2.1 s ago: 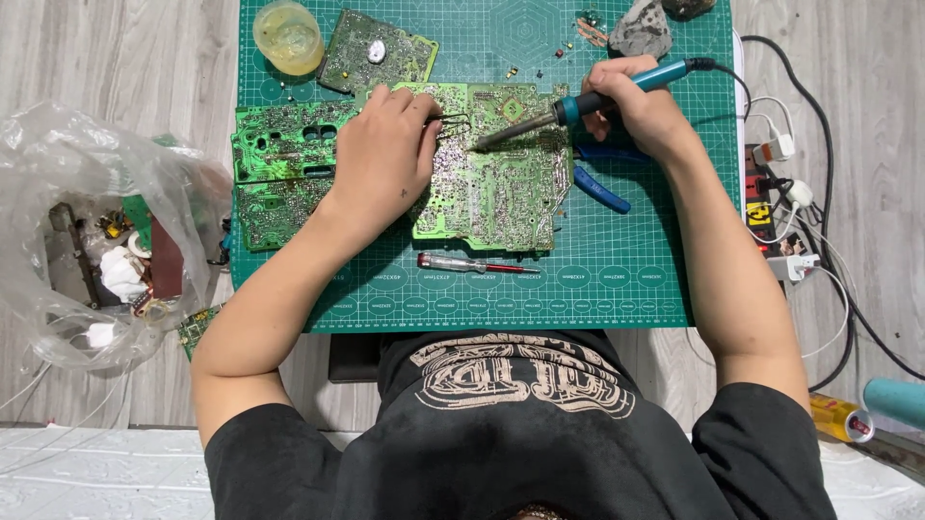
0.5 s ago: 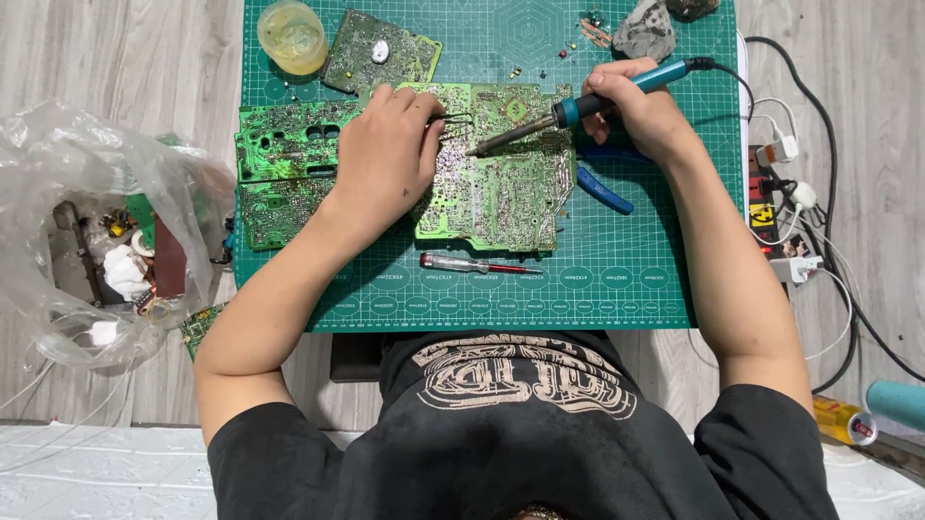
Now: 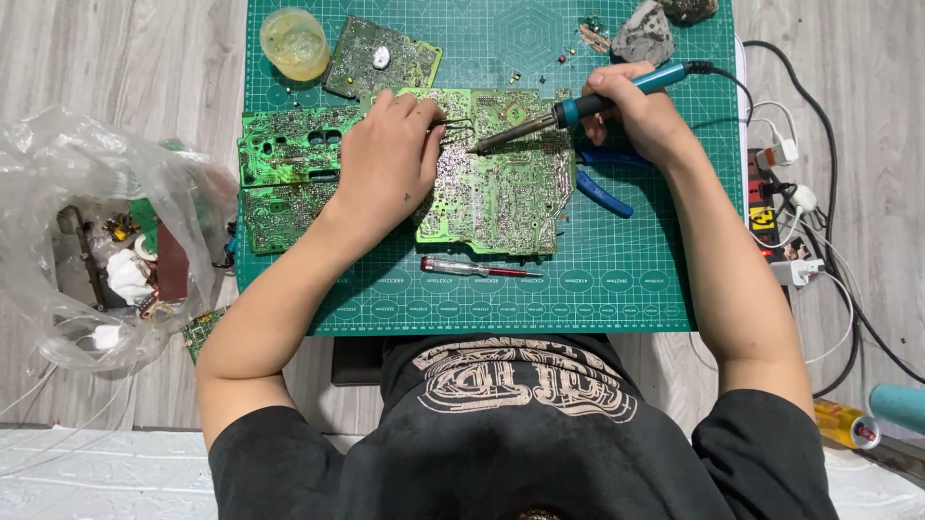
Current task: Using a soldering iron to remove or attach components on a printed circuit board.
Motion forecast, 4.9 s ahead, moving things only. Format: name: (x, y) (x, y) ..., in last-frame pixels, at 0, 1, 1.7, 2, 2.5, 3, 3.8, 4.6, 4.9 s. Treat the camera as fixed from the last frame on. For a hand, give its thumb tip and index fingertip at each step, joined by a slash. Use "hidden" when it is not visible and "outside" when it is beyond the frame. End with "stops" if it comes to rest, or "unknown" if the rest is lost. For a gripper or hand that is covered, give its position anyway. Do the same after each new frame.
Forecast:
left hand: (434, 127)/(432, 120) (435, 127)/(434, 121) (434, 126)/(433, 123) (435, 127)/(432, 124) (434, 130)/(430, 123) (439, 144)/(436, 143) stops

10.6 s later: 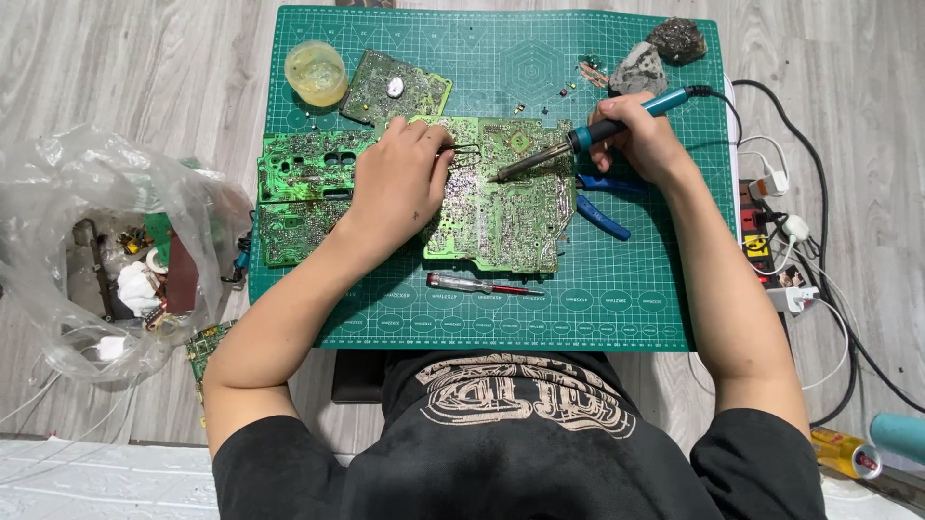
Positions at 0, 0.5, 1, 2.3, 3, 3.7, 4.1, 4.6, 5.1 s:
right hand: (606, 103)/(596, 132) (603, 102)/(591, 133) (603, 101)/(591, 132) (604, 107)/(594, 135) (604, 105)/(590, 133) (603, 105)/(590, 131) (605, 105)/(595, 133) (606, 108)/(595, 132) (622, 97)/(609, 118)

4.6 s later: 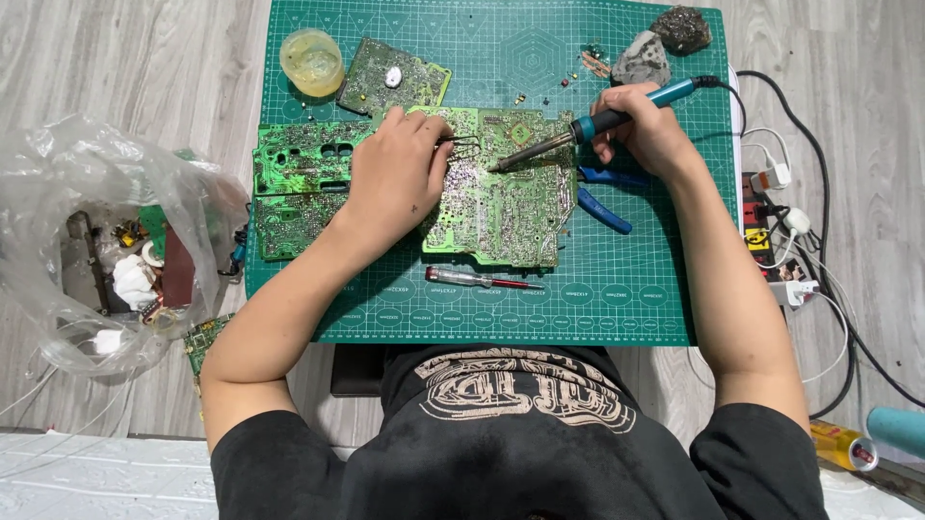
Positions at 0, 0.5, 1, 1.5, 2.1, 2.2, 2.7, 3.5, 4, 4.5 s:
teal and black soldering iron: (594, 124) (609, 111) stops
right hand: (610, 97)/(598, 122) (626, 86)/(613, 107) (624, 81)/(613, 105) (625, 76)/(615, 101) (627, 77)/(616, 100) (626, 74)/(618, 97) (625, 77)/(613, 100) stops

